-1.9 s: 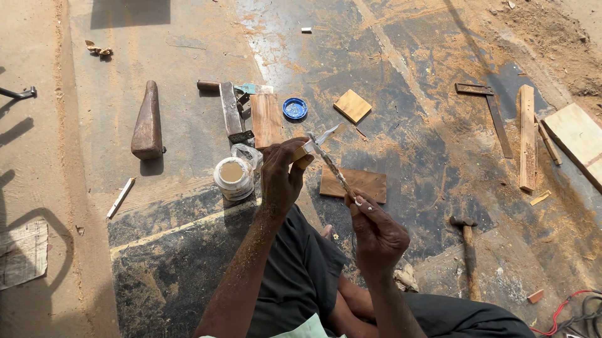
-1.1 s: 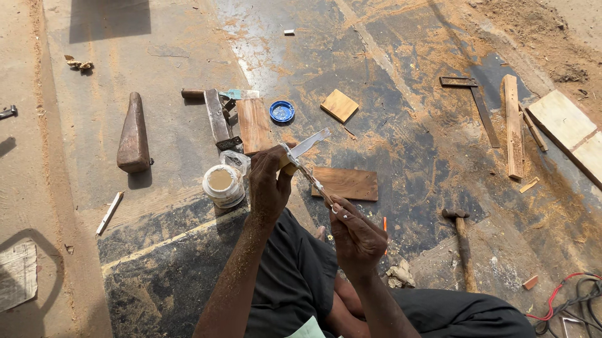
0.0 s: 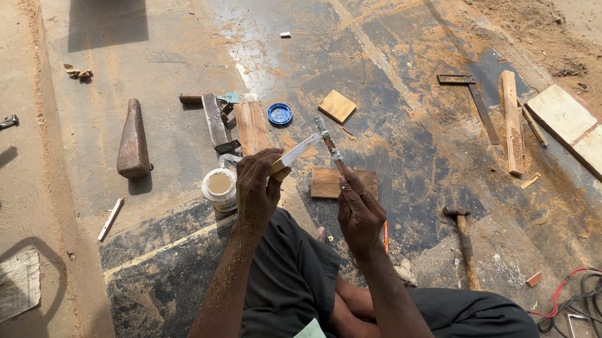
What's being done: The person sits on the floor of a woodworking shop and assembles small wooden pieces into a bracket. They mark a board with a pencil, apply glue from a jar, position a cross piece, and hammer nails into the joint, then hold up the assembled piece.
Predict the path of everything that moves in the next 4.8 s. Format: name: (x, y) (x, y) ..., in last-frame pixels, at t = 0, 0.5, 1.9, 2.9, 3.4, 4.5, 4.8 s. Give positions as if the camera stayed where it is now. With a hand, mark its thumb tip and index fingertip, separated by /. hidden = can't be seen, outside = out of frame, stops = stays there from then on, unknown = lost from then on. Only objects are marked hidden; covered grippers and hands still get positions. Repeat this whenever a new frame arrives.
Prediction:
small square wooden piece: (293, 156) (284, 162) (422, 188) (424, 216) (432, 217) (359, 197) (355, 194)
rectangular brown wooden board: (343, 184) (343, 184) (343, 184) (342, 179) (359, 180) (331, 179) (338, 187)
glue applicator stick: (333, 151) (309, 155) hidden (218, 187) stops
left hand: (289, 168)/(279, 156) (285, 170)/(275, 159) (333, 197)/(328, 187) (332, 189)/(330, 188) (325, 171)/(359, 177) (324, 177)/(321, 162) (335, 194)/(325, 167)
right hand: (342, 190)/(343, 179) (334, 191)/(334, 182) (423, 197)/(426, 191) (428, 225)/(439, 216) (436, 234)/(440, 213) (366, 214)/(394, 192) (358, 206)/(384, 182)

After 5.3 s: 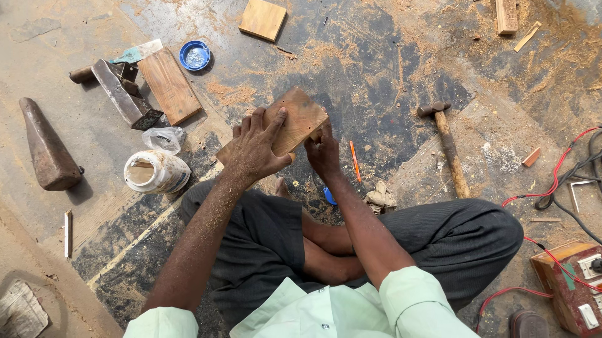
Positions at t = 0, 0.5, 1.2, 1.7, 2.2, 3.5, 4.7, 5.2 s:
small square wooden piece: (316, 134) (312, 150) hidden hidden hidden hidden hidden hidden
rectangular brown wooden board: (276, 130) (279, 145) (276, 145) (280, 148) (284, 144) (283, 152) (275, 155) (275, 155)
crumpled paper packet of nails: (380, 197) (380, 197) (380, 197) (380, 197) (380, 197) (380, 197) (387, 180) (394, 164)
left hand: (286, 163)/(282, 112) (290, 176)/(283, 130) (292, 121)/(279, 112) (289, 118)/(278, 111) (293, 116)/(289, 109) (289, 125)/(280, 117) (334, 153)/(334, 135) (360, 148)/(363, 136)
right hand: (306, 133)/(322, 107) (296, 147)/(315, 117) (312, 147)/(311, 123) (307, 142)/(318, 112) (310, 138)/(315, 110) (332, 165)/(323, 129) (396, 185)/(398, 175) (418, 180)/(420, 174)

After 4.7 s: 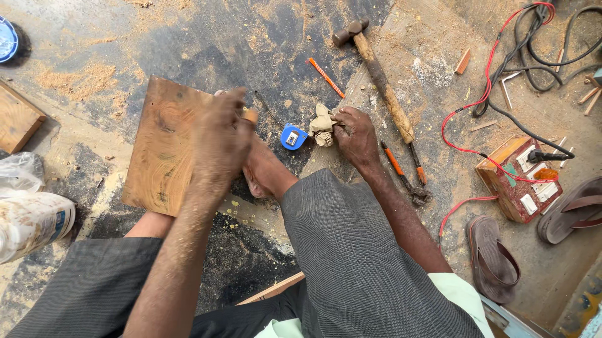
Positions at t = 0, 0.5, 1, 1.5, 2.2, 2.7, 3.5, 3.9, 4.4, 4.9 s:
ball-peen hammer with wooden handle: (379, 80) (379, 80) (379, 80) (379, 80) (379, 80) (379, 80) (379, 80) (379, 80) (382, 69) (364, 81)
crumpled paper packet of nails: (323, 125) (326, 104) (336, 99) (333, 106) (330, 106) (327, 105) (302, 94) stops
left hand: (248, 115)/(241, 93) (284, 95)/(283, 79) (305, 106)/(294, 101) (324, 104)/(313, 78) (308, 108)/(292, 83) (327, 120)/(324, 108) (334, 110)/(336, 102) (314, 120)/(316, 108) (180, 109)/(195, 99) (196, 105)/(204, 96)
right hand: (333, 128)/(333, 116) (355, 114)/(356, 107) (364, 105)/(365, 103) (347, 123)/(345, 124) (361, 112)/(364, 111) (347, 118)/(347, 111) (344, 105)/(334, 105) (311, 115)/(307, 129) (385, 88)/(398, 65) (348, 97)/(355, 75)

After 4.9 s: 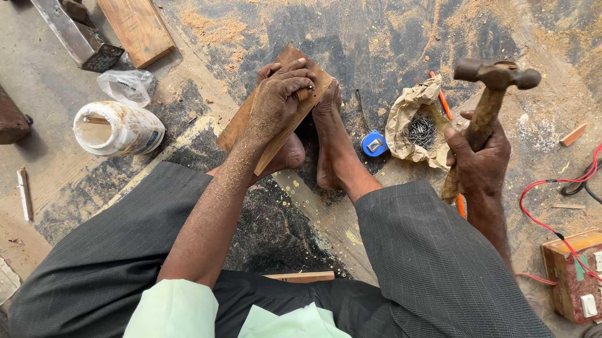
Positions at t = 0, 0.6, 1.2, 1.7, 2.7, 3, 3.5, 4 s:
ball-peen hammer with wooden handle: (479, 124) (381, 120) (381, 122) (380, 125) (407, 125) (374, 117) (379, 110) (379, 111)
left hand: (302, 91)/(312, 86) (319, 97)/(320, 90) (319, 96)/(321, 86) (320, 97)/(317, 89) (326, 106)/(275, 53) (329, 103)/(279, 49) (334, 102)/(282, 48) (336, 94)/(283, 46)
right hand: (447, 132)/(461, 115) (371, 134)/(376, 98) (372, 131)/(374, 100) (371, 130)/(371, 102) (401, 149)/(416, 119) (370, 132)/(374, 101) (379, 121)/(381, 97) (375, 122)/(378, 97)

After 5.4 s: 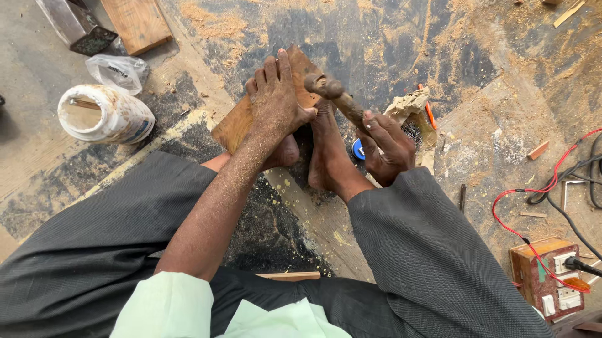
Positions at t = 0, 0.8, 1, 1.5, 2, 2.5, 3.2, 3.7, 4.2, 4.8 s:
small square wooden piece: hidden hidden hidden (298, 48) (325, 121) (322, 95) (299, 104) (303, 85) hidden hidden
rectangular brown wooden board: (268, 105) (270, 106) (272, 104) (252, 81) (277, 116) (285, 127) (334, 60) (332, 51) (329, 51) (327, 54)
ball-peen hammer with wooden handle: (359, 117) (360, 116) (382, 107) (470, 183) (472, 183) stops
left hand: (315, 114)/(280, 51) (320, 109)/(282, 49) (313, 117)/(281, 52) (234, 55)/(261, 39) (261, 122)/(286, 73) (248, 87)/(299, 81) (277, 81)/(262, 64) (287, 69)/(279, 69) (278, 65)/(265, 58) (297, 90)/(298, 71)
right hand: (360, 130)/(366, 107) (359, 129)/(362, 107) (385, 126)/(394, 107) (465, 191)/(462, 193) (416, 120)/(396, 97) (388, 110)/(380, 87) (371, 29)/(366, 20) (366, 31)/(369, 16) (300, 103)/(294, 97) (421, 117)/(424, 114)

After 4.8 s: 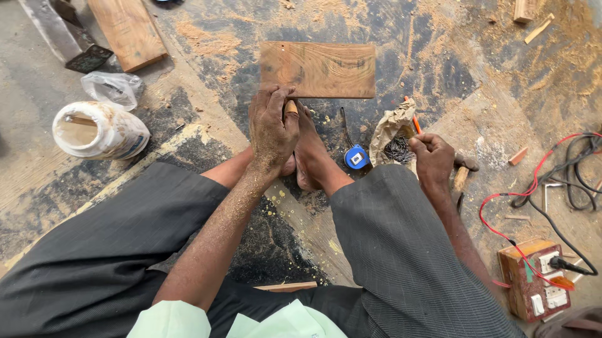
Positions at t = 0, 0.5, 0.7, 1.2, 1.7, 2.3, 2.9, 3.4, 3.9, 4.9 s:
ball-peen hammer with wooden handle: (458, 188) (458, 188) (458, 188) (445, 189) (391, 128) (339, 103) (338, 100) (334, 101) (350, 101) (334, 105)
left hand: (289, 104)/(290, 87) (370, 144)/(384, 122) (311, 100)/(317, 93) (285, 85)/(282, 78) (284, 85)/(283, 78) (280, 88)/(283, 79) (281, 90)/(285, 80) (285, 84)/(286, 80) (271, 36)/(274, 40) (284, 42)/(271, 37)
right hand: (407, 127)/(408, 125) (386, 134)/(385, 137) (316, 113)/(307, 105) (290, 100)/(270, 100) (359, 125)/(374, 90) (339, 125)/(344, 91) (336, 119)/(339, 88) (338, 120)/(337, 87) (348, 123)/(356, 90) (333, 118)/(336, 91)

